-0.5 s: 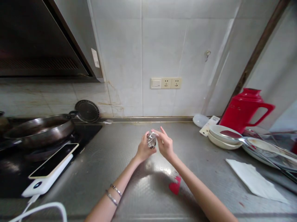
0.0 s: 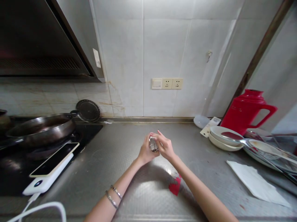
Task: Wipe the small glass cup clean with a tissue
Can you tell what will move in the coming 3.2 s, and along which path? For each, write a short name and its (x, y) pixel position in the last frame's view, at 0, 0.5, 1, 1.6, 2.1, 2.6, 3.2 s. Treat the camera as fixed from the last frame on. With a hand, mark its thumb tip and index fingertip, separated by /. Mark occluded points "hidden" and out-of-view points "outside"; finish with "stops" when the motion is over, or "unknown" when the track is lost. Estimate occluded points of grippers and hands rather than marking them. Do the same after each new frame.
small glass cup: (153, 144) (153, 143) (153, 142) (152, 140) (152, 145) (151, 139) (150, 138)
small white tissue: (154, 138) (157, 139) (155, 135) (160, 137) (153, 141) (157, 137) (156, 135)
left hand: (159, 151)/(153, 134) (160, 150)/(152, 133) (162, 149)/(154, 133) (159, 147)/(150, 132) (156, 146)/(154, 136) stops
right hand: (156, 140)/(149, 137) (161, 138)/(154, 138) (158, 140)/(152, 135) (164, 135)/(157, 136) (155, 145)/(148, 140) (161, 140)/(155, 138) (153, 144)/(153, 132)

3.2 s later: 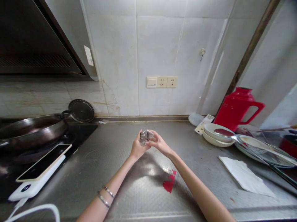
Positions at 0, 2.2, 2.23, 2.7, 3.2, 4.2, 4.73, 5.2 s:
small white tissue: (150, 134) (143, 141) (144, 140) (144, 136) (144, 139) (140, 143) (146, 135) (147, 138)
right hand: (147, 142)/(147, 131) (150, 143)/(144, 141) (150, 142)/(145, 139) (150, 139)/(145, 136) (150, 141)/(144, 139) (148, 144)/(142, 144) (151, 139)/(146, 138) (152, 138)/(148, 138)

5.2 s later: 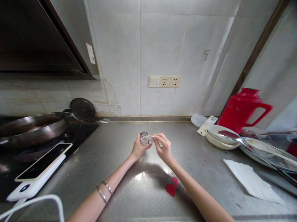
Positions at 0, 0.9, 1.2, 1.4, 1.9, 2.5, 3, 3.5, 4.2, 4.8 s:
small glass cup: (144, 139) (144, 137) (146, 140) (149, 143) (144, 138) (148, 140) (146, 139) (149, 138) (148, 142) (147, 141)
small white tissue: (149, 139) (144, 143) (150, 136) (147, 137) (143, 144) (156, 132) (149, 134) (155, 136) (153, 136) (147, 136)
left hand: (152, 144)/(145, 134) (151, 144)/(144, 137) (152, 145)/(146, 137) (155, 149)/(151, 140) (149, 143)/(145, 137) (155, 147)/(150, 140) (153, 142)/(151, 140) (152, 149)/(145, 132) (154, 152)/(149, 137) (153, 148)/(147, 138)
right hand: (155, 139)/(151, 139) (149, 147)/(143, 146) (156, 139)/(151, 138) (154, 141)/(147, 137) (150, 148)/(142, 144) (160, 132)/(157, 133) (151, 148)/(148, 134) (149, 144)/(151, 132) (156, 136)/(152, 136) (153, 140)/(148, 137)

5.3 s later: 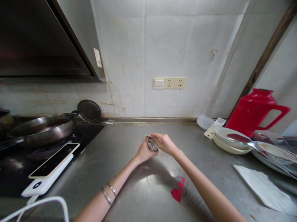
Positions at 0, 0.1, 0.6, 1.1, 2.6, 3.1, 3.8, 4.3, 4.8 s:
small white tissue: (148, 136) (148, 136) (148, 141) (151, 137) (154, 137) (150, 143) (157, 135) (153, 137) (158, 137)
right hand: (154, 137)/(150, 136) (154, 139)/(149, 138) (159, 146)/(150, 142) (158, 142)/(151, 138) (162, 143)/(156, 139) (159, 149)/(150, 146) (164, 138)/(159, 137) (154, 155)/(154, 136) (155, 148)/(156, 135)

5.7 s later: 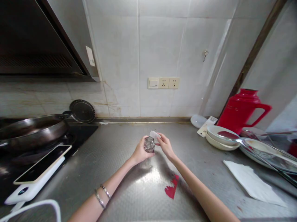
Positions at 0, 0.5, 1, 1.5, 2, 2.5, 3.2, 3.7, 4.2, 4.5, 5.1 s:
small white tissue: (155, 135) (150, 137) (152, 136) (148, 139) (146, 140) (146, 140) (149, 136) (156, 134) (148, 137) (145, 140) (149, 138)
right hand: (156, 137)/(154, 134) (155, 139)/(149, 137) (158, 137)/(152, 137) (154, 142)/(147, 140) (153, 147)/(144, 142) (152, 147)/(144, 142) (155, 139)/(151, 137) (160, 134)/(155, 134) (153, 142)/(147, 139) (151, 146)/(144, 144) (154, 142)/(148, 138)

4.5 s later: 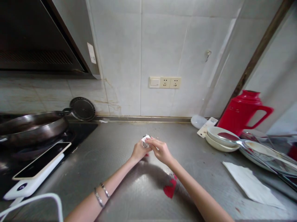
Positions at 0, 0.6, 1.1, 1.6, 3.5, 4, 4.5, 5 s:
small glass cup: (146, 142) (150, 145) (146, 142) (148, 142) (151, 141) (147, 143) (150, 147) (147, 147)
small white tissue: (145, 139) (149, 137) (146, 142) (155, 135) (156, 140) (153, 139) (151, 138) (145, 140)
left hand: (153, 147)/(151, 142) (155, 152)/(151, 143) (152, 149)/(149, 145) (154, 146)/(150, 144) (153, 153)/(148, 134) (154, 154)/(148, 136) (155, 158)/(151, 139) (154, 154)/(152, 142)
right hand: (151, 145)/(144, 143) (154, 141)/(148, 137) (152, 148)/(144, 145) (159, 137)/(155, 135) (149, 146)/(154, 131) (155, 137)/(150, 135) (154, 140)/(149, 138) (150, 147)/(143, 143)

